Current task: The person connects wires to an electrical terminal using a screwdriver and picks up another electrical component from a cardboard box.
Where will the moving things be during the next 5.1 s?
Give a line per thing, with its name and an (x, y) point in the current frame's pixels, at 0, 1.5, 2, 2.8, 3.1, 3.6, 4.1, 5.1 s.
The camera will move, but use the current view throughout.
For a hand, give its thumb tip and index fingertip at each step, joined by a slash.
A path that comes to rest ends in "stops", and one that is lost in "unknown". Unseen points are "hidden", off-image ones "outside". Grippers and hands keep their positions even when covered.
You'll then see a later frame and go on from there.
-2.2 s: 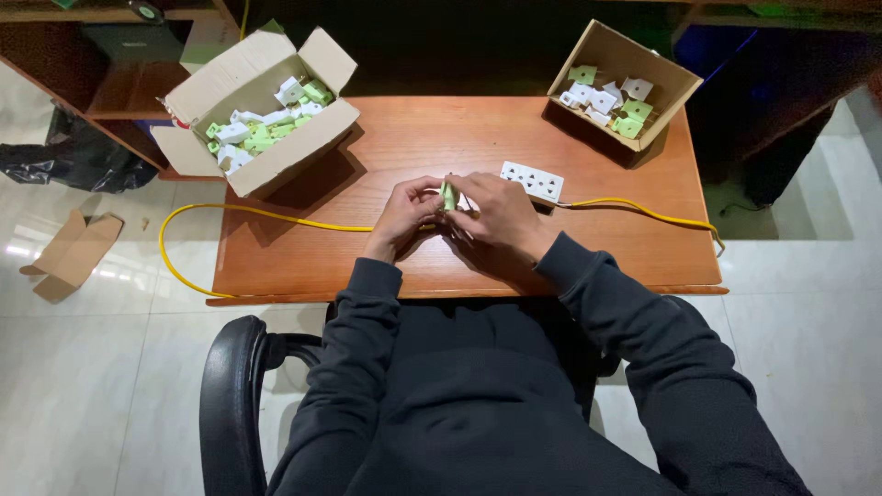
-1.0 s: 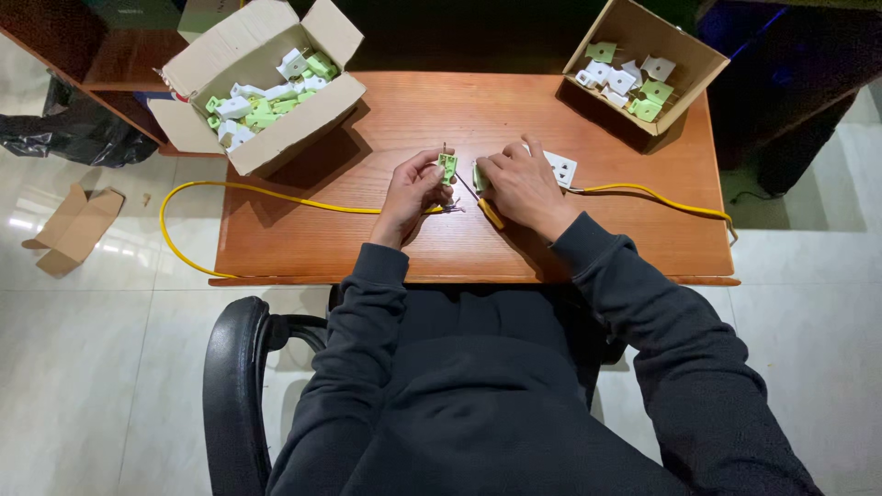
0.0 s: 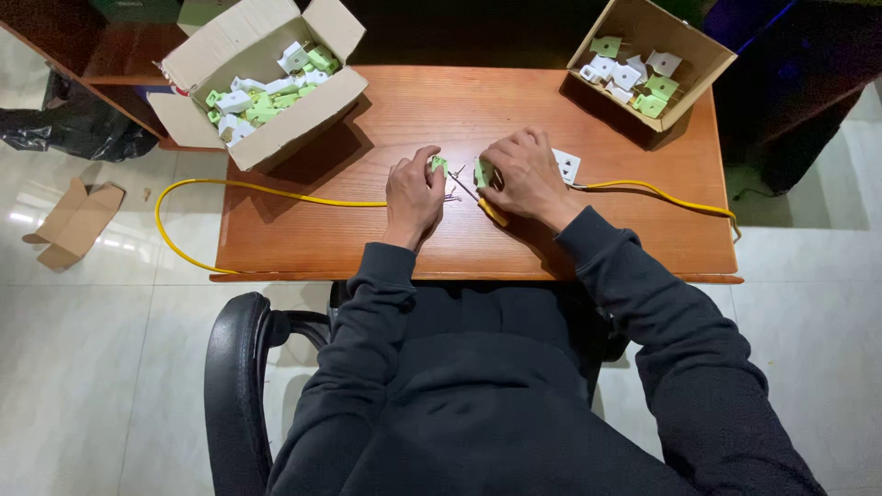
plain green plug half: (480, 172) hidden hidden (495, 156) stops
left hand: (438, 172)/(438, 153) (453, 197)/(454, 185) (454, 197)/(452, 196) (447, 197)/(452, 193) (456, 196)/(461, 191) (449, 188)/(448, 177) (445, 186)/(437, 165) (446, 186)/(440, 171)
right hand: (483, 190)/(483, 159) (458, 192)/(464, 194) (456, 195)/(463, 189) (451, 195)/(459, 199) (457, 191)/(456, 190) (457, 191)/(452, 187) (456, 191)/(456, 192) (456, 163)/(466, 169)

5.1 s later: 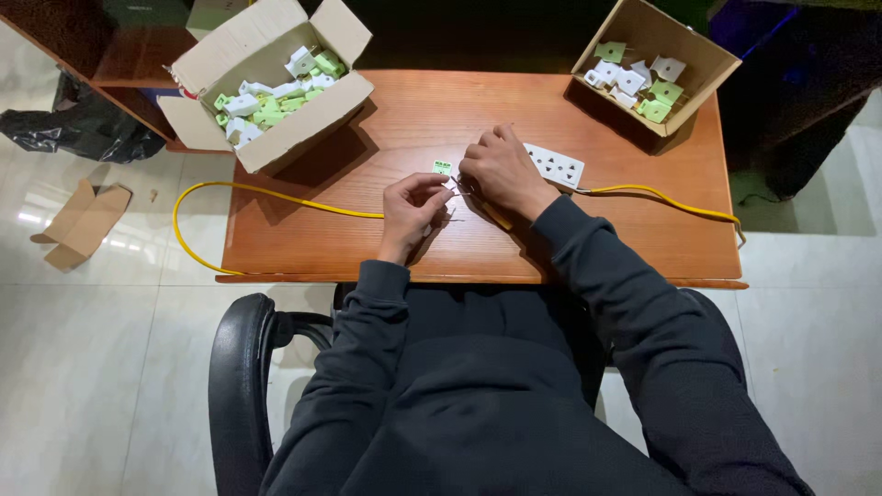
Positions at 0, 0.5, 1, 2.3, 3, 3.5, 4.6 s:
yellow and red screwdriver: (487, 205) (487, 205) hidden hidden (505, 161) (497, 176) (499, 181)
left hand: (452, 189)/(445, 174) (455, 191)/(456, 184) (457, 192)/(460, 178) (461, 191)/(460, 178) (459, 190)/(458, 179) (457, 186)/(457, 174) (460, 192)/(460, 187)
right hand: (462, 166)/(472, 171) (474, 173)/(483, 178) (466, 176)/(471, 176) (461, 188)/(460, 185) (515, 168)/(506, 156) (503, 172)/(504, 170) (503, 175)/(494, 146)

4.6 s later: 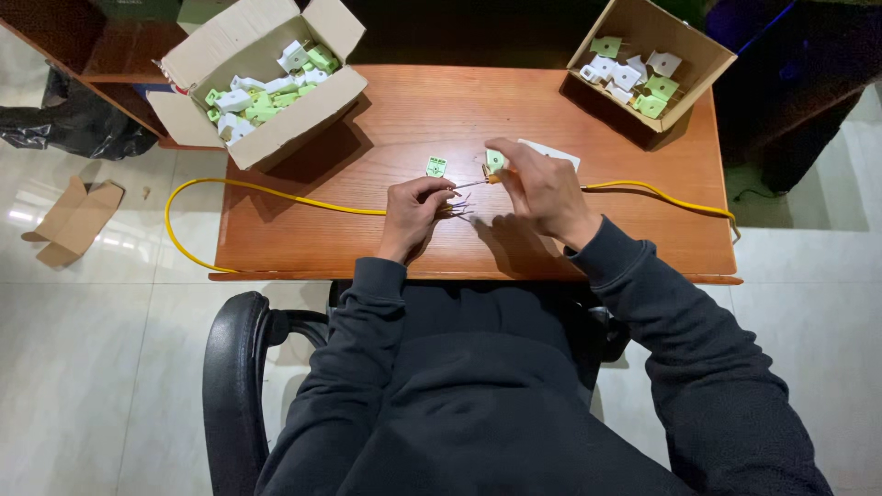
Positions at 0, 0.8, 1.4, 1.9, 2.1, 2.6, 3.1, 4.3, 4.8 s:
right hand: (496, 173)/(487, 144) (492, 172)/(494, 144) (500, 172)/(489, 138) (503, 160)/(491, 150) (499, 164)/(487, 150) (500, 164)/(491, 139) (502, 155)/(491, 150) (498, 170)/(491, 141) (509, 151)/(493, 151)

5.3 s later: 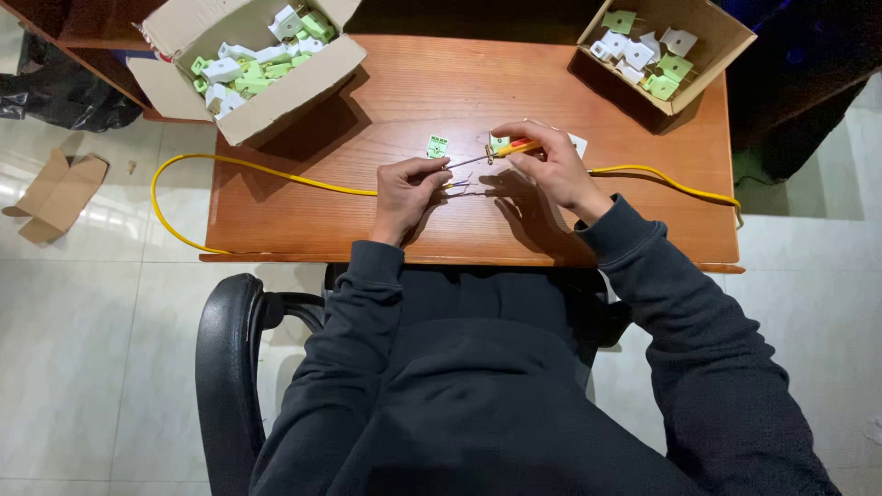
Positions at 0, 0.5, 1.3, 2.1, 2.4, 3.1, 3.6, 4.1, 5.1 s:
yellow and red screwdriver: (498, 153) (502, 152) (540, 117) (524, 134) (525, 135) (523, 141) (523, 144) (524, 138) (524, 136)
small brass plug pin: (446, 167) (449, 165) hidden (473, 148) stops
left hand: (451, 172)/(447, 154) (453, 168)/(449, 150) (497, 169)/(492, 157) (477, 154)/(472, 136) (472, 151)/(468, 139) (473, 154)/(469, 143) (475, 158)/(471, 149) stops
right hand: (506, 156)/(491, 129) (510, 139)/(499, 128) (547, 116)/(539, 98) (529, 127)/(520, 124) (535, 123)/(525, 126) (529, 128)/(520, 132) (534, 130)/(518, 125) (539, 131)/(520, 112) (530, 137)/(522, 100)

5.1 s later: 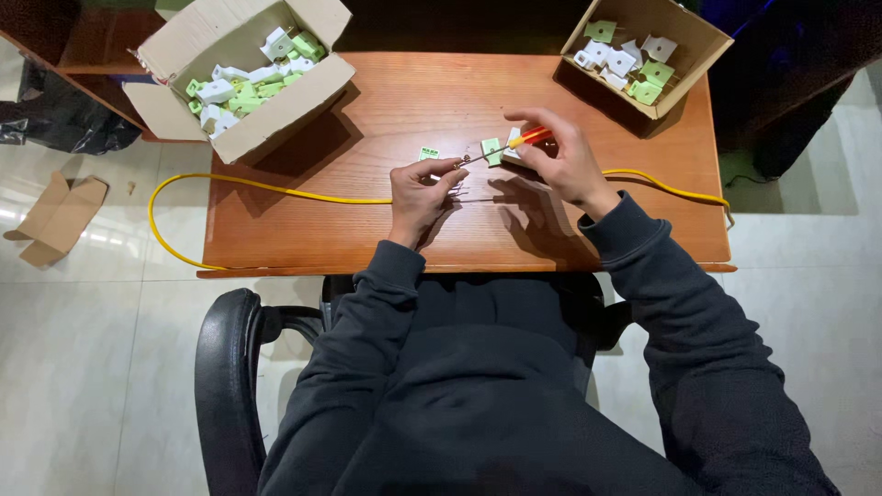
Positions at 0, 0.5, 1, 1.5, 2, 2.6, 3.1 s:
yellow and red screwdriver: (510, 145) (513, 148) (512, 146) (512, 180) (504, 191) (495, 205) (495, 205)
small brass plug pin: hidden hidden hidden hidden hidden (490, 168) (488, 195)
left hand: (467, 170)/(460, 158) (468, 172)/(461, 159) (469, 173)/(462, 160) (458, 161)/(448, 148) (474, 178)/(468, 162) (457, 189)/(453, 176) (460, 193)/(462, 189)
right hand: (516, 145)/(507, 109) (525, 133)/(507, 113) (525, 135)/(509, 113) (519, 189)/(518, 177) (478, 182)/(472, 177) (502, 172)/(501, 173) (498, 179)/(494, 183)

